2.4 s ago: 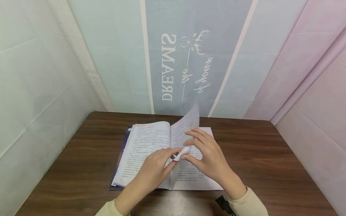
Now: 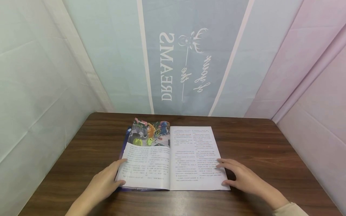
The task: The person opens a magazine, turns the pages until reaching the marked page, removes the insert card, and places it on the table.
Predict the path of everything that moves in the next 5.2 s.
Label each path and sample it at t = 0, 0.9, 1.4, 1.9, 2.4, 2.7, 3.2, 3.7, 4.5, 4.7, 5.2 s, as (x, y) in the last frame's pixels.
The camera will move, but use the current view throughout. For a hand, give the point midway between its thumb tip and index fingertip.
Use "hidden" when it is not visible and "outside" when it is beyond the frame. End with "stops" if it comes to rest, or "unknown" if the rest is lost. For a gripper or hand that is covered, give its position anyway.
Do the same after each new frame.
left hand: (125, 173) (126, 179) (126, 179) (130, 175) (158, 169) (173, 165) (179, 160) (166, 154) (136, 157) (134, 161) (131, 171)
right hand: (223, 178) (223, 178) (220, 171) (213, 160) (199, 153) (191, 152) (184, 154) (187, 151) (208, 163) (212, 166) (221, 175)

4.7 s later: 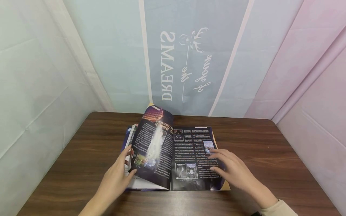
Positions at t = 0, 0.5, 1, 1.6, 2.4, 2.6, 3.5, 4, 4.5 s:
left hand: (134, 161) (131, 171) (129, 175) (129, 177) (148, 169) (156, 165) (183, 158) (171, 153) (149, 154)
right hand: (213, 166) (222, 175) (224, 178) (222, 176) (216, 163) (211, 159) (187, 149) (189, 145) (200, 153)

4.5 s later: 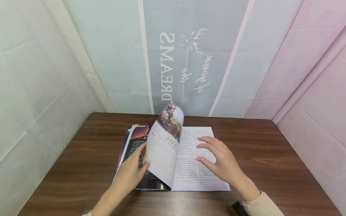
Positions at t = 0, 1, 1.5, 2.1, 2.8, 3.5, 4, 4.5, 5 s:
left hand: (149, 154) (131, 165) (128, 176) (127, 178) (127, 179) (146, 167) (174, 167) (178, 159) (168, 154)
right hand: (200, 154) (220, 172) (222, 179) (223, 180) (222, 175) (211, 161) (192, 151) (180, 152) (184, 151)

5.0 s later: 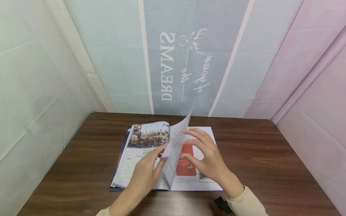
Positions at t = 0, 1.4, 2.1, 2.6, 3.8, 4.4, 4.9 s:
left hand: (168, 153) (128, 170) (126, 176) stops
right hand: (185, 151) (218, 172) (222, 178) (219, 172) (181, 146) stops

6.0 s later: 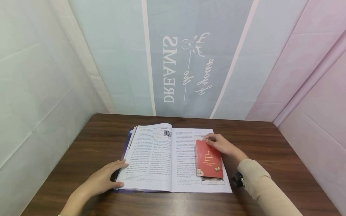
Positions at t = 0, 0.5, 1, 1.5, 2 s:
red birthday card: (209, 159) (228, 161) (239, 164) (239, 165) (239, 167)
right hand: (208, 142) (224, 144) (234, 147) stops

